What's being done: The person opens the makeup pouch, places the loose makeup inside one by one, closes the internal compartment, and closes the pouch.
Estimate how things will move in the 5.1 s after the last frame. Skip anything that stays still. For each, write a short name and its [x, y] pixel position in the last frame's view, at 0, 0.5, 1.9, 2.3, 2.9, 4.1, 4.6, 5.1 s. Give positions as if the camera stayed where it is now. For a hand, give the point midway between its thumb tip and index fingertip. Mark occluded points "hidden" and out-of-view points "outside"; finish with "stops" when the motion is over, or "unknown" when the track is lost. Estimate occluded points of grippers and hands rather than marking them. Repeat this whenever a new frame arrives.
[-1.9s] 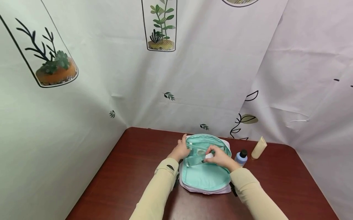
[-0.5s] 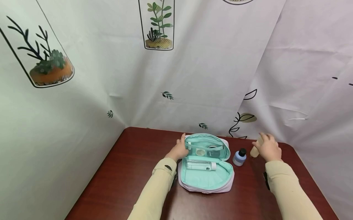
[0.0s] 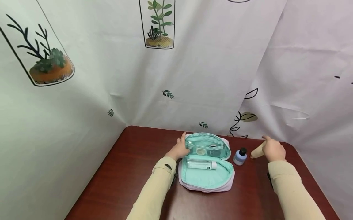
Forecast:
cream tube with gold cap: [259, 150] [252, 123] [201, 171] [198, 171] stops
blue bottle with black cap: [240, 156] [240, 156] [240, 156] [240, 156] [240, 157] [226, 150] [207, 166] [201, 175]
right hand: [266, 145] [259, 125] [210, 171] unknown

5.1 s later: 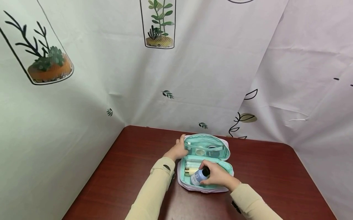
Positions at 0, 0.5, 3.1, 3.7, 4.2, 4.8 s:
blue bottle with black cap: [200, 176] [199, 178] [206, 181] stops
right hand: [198, 179] [200, 181] [227, 147] [225, 150] stops

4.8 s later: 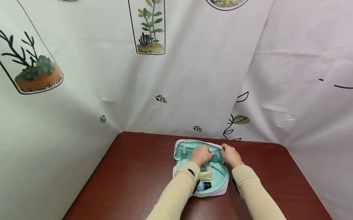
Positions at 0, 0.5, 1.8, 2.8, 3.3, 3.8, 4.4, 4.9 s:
left hand: [206, 157] [197, 156] [188, 157] [172, 151] [176, 155] stops
right hand: [219, 152] [219, 152] [219, 152] [219, 152] [219, 160] [222, 155] [223, 158] [224, 167]

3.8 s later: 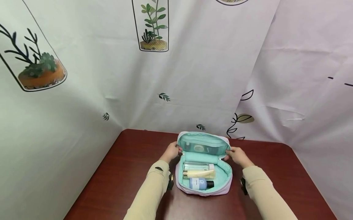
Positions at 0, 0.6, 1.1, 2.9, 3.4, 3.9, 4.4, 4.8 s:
right hand: [225, 154] [227, 157] [227, 166] [225, 159] [230, 160] [234, 164] [236, 167] [237, 167]

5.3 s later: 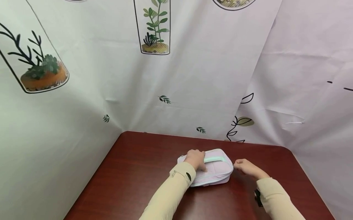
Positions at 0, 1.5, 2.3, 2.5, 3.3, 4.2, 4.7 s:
lilac makeup pouch with mint lining: [207, 168] [204, 168] [201, 168] [200, 168] [199, 168] [199, 164] [197, 162]
left hand: [203, 164] [198, 157] [195, 155] [194, 163] [198, 182] [202, 174] [204, 169]
right hand: [236, 170] [221, 173] [219, 174] [218, 173] [218, 171] [220, 175] [221, 175]

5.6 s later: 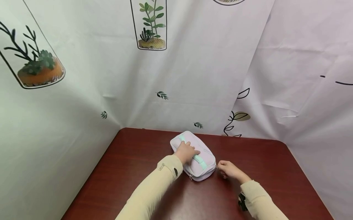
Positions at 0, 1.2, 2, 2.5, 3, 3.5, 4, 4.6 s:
lilac makeup pouch with mint lining: [193, 156] [191, 156] [190, 156] [190, 156] [190, 156] [194, 158] [195, 161] [200, 160]
left hand: [193, 161] [195, 159] [199, 157] [193, 158] [176, 172] [180, 152] [175, 174] [173, 168]
right hand: [218, 171] [218, 170] [211, 172] unknown

